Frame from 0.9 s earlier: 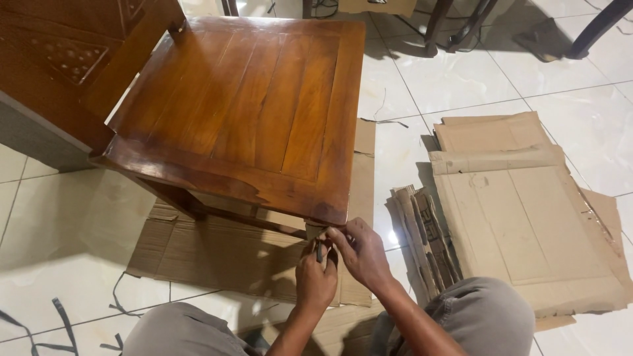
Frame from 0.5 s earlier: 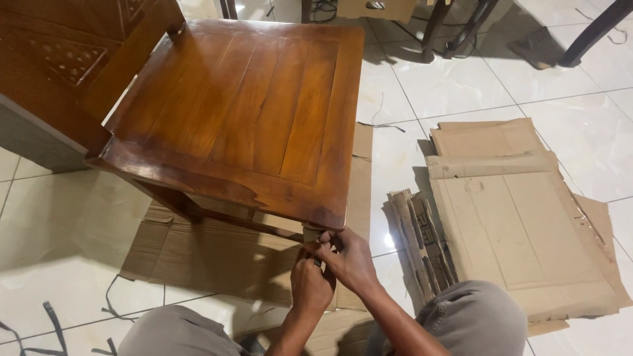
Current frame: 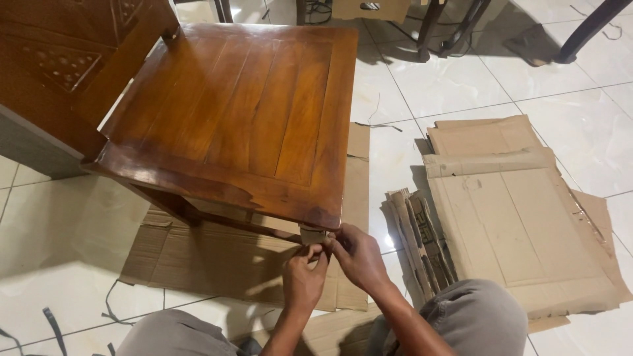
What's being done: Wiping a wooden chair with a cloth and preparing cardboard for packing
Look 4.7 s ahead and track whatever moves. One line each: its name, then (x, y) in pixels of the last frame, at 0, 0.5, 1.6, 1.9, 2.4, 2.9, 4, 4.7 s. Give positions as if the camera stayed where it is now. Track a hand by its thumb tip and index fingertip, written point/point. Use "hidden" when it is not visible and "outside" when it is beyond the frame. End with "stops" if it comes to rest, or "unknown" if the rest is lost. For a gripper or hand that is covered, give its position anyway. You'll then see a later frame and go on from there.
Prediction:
left hand: (326, 254)/(325, 253) (325, 253)/(325, 247) (321, 240)/(324, 239) (319, 237)/(323, 239) (320, 241)/(325, 239) (322, 242)/(326, 241) (321, 248)/(323, 245) (320, 246)/(318, 239)

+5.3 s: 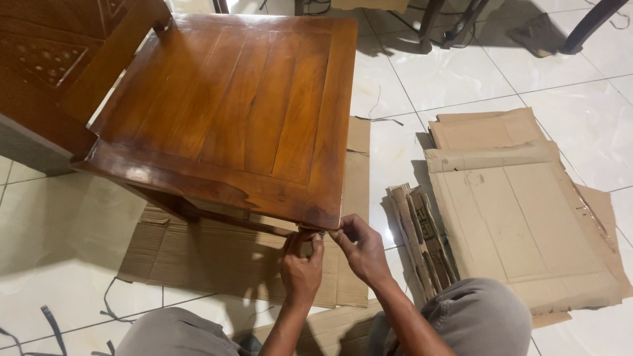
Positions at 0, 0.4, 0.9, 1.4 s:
left hand: (318, 241)/(314, 236) (316, 239)/(314, 239) (317, 237)/(312, 267) (317, 235)/(312, 236)
right hand: (331, 234)/(333, 233) (338, 227)/(343, 226) (334, 241)/(340, 247) (333, 250)/(344, 258)

